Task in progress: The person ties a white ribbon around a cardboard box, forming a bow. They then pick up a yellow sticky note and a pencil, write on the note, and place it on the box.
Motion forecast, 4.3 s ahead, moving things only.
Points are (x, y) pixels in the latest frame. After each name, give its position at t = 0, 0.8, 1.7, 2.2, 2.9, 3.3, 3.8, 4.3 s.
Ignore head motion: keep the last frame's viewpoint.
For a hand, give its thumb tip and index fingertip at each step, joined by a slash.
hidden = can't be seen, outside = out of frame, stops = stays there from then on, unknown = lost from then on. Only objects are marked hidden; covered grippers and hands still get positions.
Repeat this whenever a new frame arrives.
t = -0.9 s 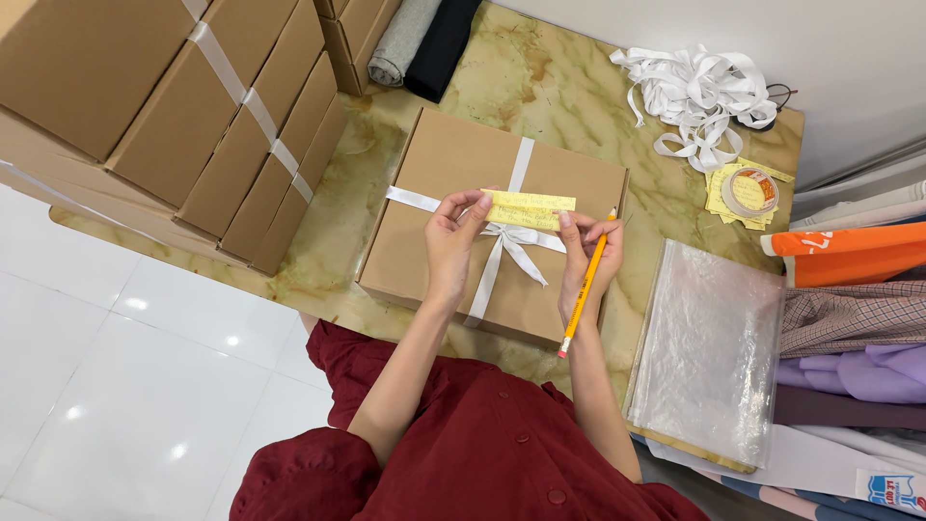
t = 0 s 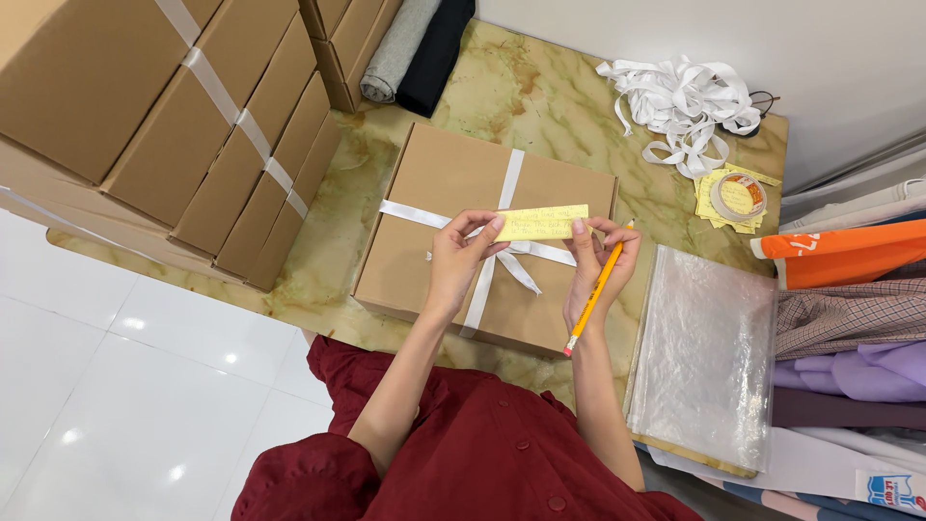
yellow handwritten sticky note: (541, 223) (521, 217) (517, 219) (517, 220) (482, 232) (450, 206) (434, 200) (415, 209)
yellow pencil with eraser: (598, 291) (583, 289) (592, 291) (597, 287) (568, 271) (553, 236) (508, 224) (486, 237)
left hand: (500, 218)/(501, 214) (481, 217)/(477, 214) (491, 222)/(469, 215) (495, 222)/(456, 208) (486, 234)/(477, 217) (454, 210)/(439, 194) (420, 200)/(401, 181) (372, 205)/(382, 192)
right hand: (581, 220)/(608, 242) (565, 219)/(597, 239) (563, 222)/(592, 239) (560, 221)/(592, 235) (502, 224)/(549, 233) (504, 181)/(533, 202) (471, 176)/(490, 190) (444, 174)/(463, 197)

